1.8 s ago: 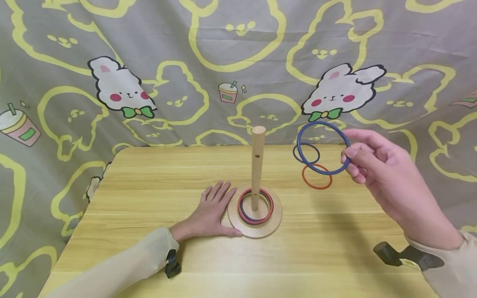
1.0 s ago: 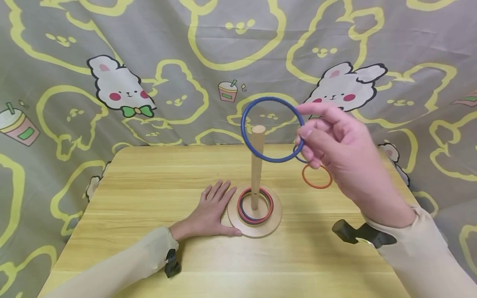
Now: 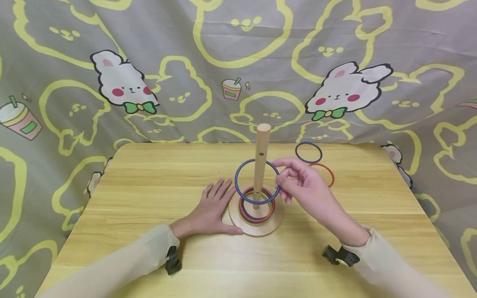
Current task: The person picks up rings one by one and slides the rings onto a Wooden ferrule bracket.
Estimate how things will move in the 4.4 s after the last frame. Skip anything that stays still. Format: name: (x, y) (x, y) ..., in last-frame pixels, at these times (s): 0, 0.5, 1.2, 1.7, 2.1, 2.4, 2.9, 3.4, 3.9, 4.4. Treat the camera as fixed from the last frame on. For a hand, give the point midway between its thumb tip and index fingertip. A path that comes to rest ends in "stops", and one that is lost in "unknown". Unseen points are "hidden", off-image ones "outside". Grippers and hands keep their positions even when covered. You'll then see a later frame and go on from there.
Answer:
blue plastic ring: (258, 181) (258, 198) (258, 203) stops
red plastic ring: (320, 175) (320, 175) (320, 175) (320, 175) (320, 175) (320, 175) (320, 175) (320, 175) (319, 176) (316, 184)
right hand: (275, 174) (273, 191) (273, 195) (271, 196) (276, 194) (283, 190) (310, 180) (333, 173) (332, 176) (330, 185)

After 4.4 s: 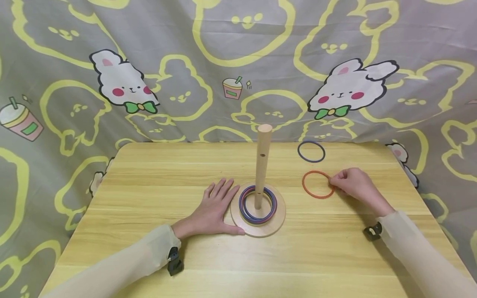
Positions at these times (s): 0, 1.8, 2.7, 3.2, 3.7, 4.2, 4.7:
red plastic ring: (318, 185) (319, 179) (291, 134) (266, 151) (259, 178) (258, 195) (258, 201)
right hand: (333, 185) (340, 168) (316, 124) (288, 142) (277, 171) (274, 189) (272, 193)

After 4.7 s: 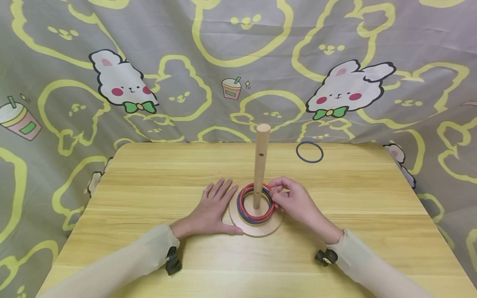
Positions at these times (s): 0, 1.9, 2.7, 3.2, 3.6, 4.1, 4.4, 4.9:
blue plastic ring: (309, 152) (309, 152) (308, 152) (305, 161) (300, 170) (300, 177) (300, 178) (315, 162)
right hand: (271, 193) (320, 153) (321, 160) (319, 163) (312, 165) (313, 169) (315, 168) (331, 152)

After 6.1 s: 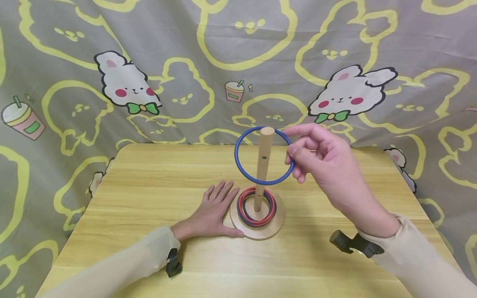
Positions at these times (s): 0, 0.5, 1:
blue plastic ring: (265, 156) (259, 179) (255, 199)
right hand: (287, 141) (276, 168) (271, 191)

